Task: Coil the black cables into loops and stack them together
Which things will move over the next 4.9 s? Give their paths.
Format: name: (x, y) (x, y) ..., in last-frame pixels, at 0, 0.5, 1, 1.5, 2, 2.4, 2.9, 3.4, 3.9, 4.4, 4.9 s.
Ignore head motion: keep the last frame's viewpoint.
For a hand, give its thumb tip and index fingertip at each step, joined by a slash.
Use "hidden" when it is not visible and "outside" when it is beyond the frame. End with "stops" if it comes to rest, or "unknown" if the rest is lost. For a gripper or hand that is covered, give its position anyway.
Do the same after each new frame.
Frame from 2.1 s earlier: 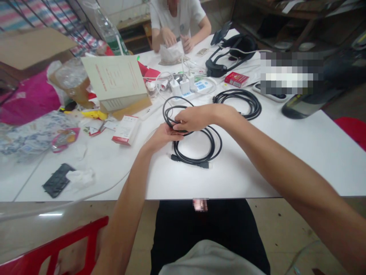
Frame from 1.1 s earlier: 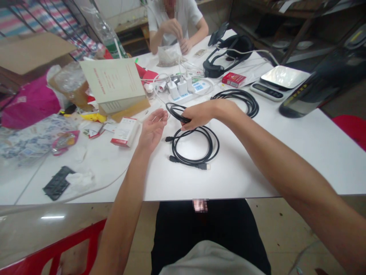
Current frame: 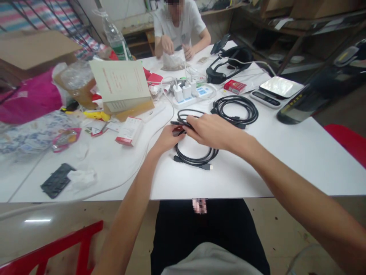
black HDMI cable: (191, 122) (199, 143) (194, 147) (201, 157) stops
black HDMI cable: (236, 110) (236, 110) (236, 110) (233, 111) (231, 110) (244, 95) (232, 84) (224, 105) (240, 77) (250, 33) (241, 40)
left hand: (186, 135)/(187, 129) (182, 122)/(185, 126) (186, 134)/(188, 129) (191, 133)/(190, 134) (183, 123)/(184, 127) (178, 119)/(182, 125) (178, 118)/(182, 123) (180, 118)/(182, 121) (210, 104)/(204, 107) (200, 100)/(196, 104) (207, 99)/(211, 101)
right hand: (184, 128)/(189, 124) (182, 167)/(193, 157) (206, 138)/(210, 134) (232, 126)/(234, 118) (224, 120)/(231, 123) (253, 62)/(257, 73) (229, 55)/(238, 63) (215, 96)/(222, 93) (241, 45)/(245, 62) unknown

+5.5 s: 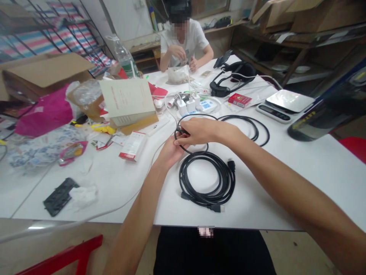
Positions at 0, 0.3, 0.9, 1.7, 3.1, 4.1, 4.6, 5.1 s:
black HDMI cable: (193, 132) (187, 128) (189, 127) (193, 129) (214, 110) (196, 126) (206, 126) (224, 117)
left hand: (186, 133)/(185, 133) (189, 136)/(187, 133) (179, 127)/(184, 133) (181, 129)/(184, 129) (177, 130)/(186, 125) (176, 124)/(185, 124) (188, 129)/(197, 127) (205, 169)/(210, 152)
right hand: (178, 143)/(187, 138) (187, 135)/(187, 134) (182, 136)/(187, 139) (182, 135)/(184, 130) outside/(247, 47) (192, 159)/(195, 149) (194, 154)/(200, 153) (207, 141)/(213, 144)

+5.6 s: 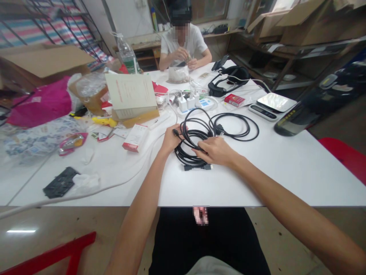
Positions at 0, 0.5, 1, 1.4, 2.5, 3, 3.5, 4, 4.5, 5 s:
black HDMI cable: (192, 152) (191, 150) (191, 150) (195, 150) (206, 167) stops
black HDMI cable: (192, 149) (192, 147) (192, 147) (196, 147) (207, 164) stops
black HDMI cable: (196, 130) (193, 139) (193, 141) (196, 146) (206, 162) stops
left hand: (191, 136)/(188, 129) (186, 127)/(187, 126) (168, 117)/(178, 122) (194, 135)/(192, 129) unknown
right hand: (194, 151)/(203, 152) (191, 171)/(200, 157) (190, 168)/(196, 157) (190, 166)/(202, 162) (214, 137)/(226, 131) (219, 138)/(230, 134) (222, 131)/(227, 129) (218, 129)/(222, 130) (211, 132)/(213, 122) (222, 132)/(220, 127)

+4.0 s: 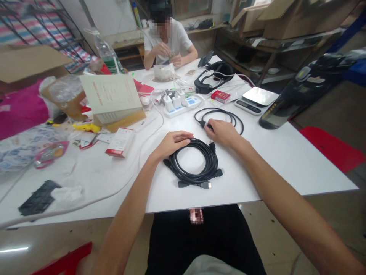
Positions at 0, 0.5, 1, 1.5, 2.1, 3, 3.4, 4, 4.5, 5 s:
black HDMI cable: (219, 121) (219, 123) (223, 119) (227, 121) (227, 121) (190, 126) (202, 99) (195, 101) (186, 122) (188, 124)
left hand: (193, 142)/(194, 137) (193, 148)/(196, 143) (193, 146)/(195, 145) (192, 141)/(192, 142) (187, 135)/(188, 138) (179, 131)/(180, 131) (177, 130)/(178, 129) (175, 131)/(176, 128) (175, 130)/(177, 126) (175, 127)/(177, 124)
right hand: (206, 128)/(209, 128) (198, 132)/(200, 121) (209, 131)/(208, 126) (211, 127)/(209, 121) (210, 132)/(218, 129) (188, 108)/(193, 112) unknown

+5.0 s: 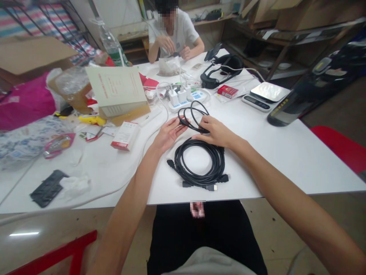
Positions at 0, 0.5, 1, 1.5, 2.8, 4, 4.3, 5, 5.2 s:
black HDMI cable: (199, 163) (199, 163) (198, 163) (194, 155) (183, 140) (195, 146) stops
black HDMI cable: (200, 160) (200, 160) (199, 160) (194, 152) (184, 137) (196, 143) stops
black HDMI cable: (199, 159) (199, 159) (198, 159) (194, 150) (183, 136) (195, 141) stops
black HDMI cable: (194, 117) (198, 114) (242, 87) (241, 87) (184, 133) (196, 140) stops
left hand: (180, 120)/(183, 117) (193, 135)/(196, 128) (194, 152)/(202, 138) (187, 142)/(194, 131) (169, 114)/(175, 118) (188, 133)/(192, 123) (180, 117)/(183, 118) (157, 112)/(163, 116) (156, 111)/(162, 116)
right hand: (193, 139)/(202, 134) (199, 122)/(203, 125) (260, 84)/(246, 98) (245, 92)/(235, 103) (183, 169)/(187, 150) (210, 112)/(212, 124) (225, 102)/(221, 117) (233, 97)/(226, 116) (233, 98)/(225, 116)

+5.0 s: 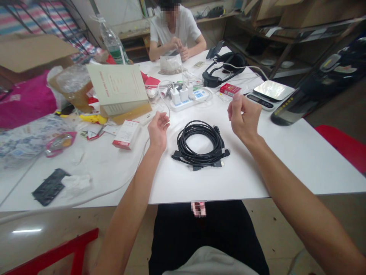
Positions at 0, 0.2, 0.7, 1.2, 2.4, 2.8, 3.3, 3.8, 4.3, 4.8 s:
black HDMI cable: (199, 146) (199, 146) (198, 145) (197, 138) (219, 113) (218, 114) (215, 119) stops
black HDMI cable: (200, 143) (200, 143) (198, 142) (197, 135) (219, 111) (218, 112) (216, 116) stops
black HDMI cable: (199, 141) (199, 141) (198, 141) (197, 134) (219, 110) (217, 112) (215, 114) stops
black HDMI cable: (200, 138) (200, 138) (198, 139) (197, 132) (220, 108) (219, 108) (218, 108) (250, 75) (200, 135) (203, 133)
left hand: (159, 110)/(164, 114) (158, 110)/(164, 114) (156, 109)/(164, 115) (157, 109)/(165, 115) (159, 110)/(165, 115) (160, 112)/(166, 116) (161, 112)/(166, 116) (169, 111)/(178, 120) (191, 157)/(196, 151) (188, 150)/(192, 147)
right hand: (237, 96)/(230, 115) (237, 96)/(228, 115) (195, 152)/(206, 141) (198, 163)/(205, 150) (213, 118)/(218, 121) (213, 117)/(218, 120) (222, 106)/(224, 112) (262, 86)/(252, 98) (193, 157)/(199, 150) (200, 150)/(202, 148)

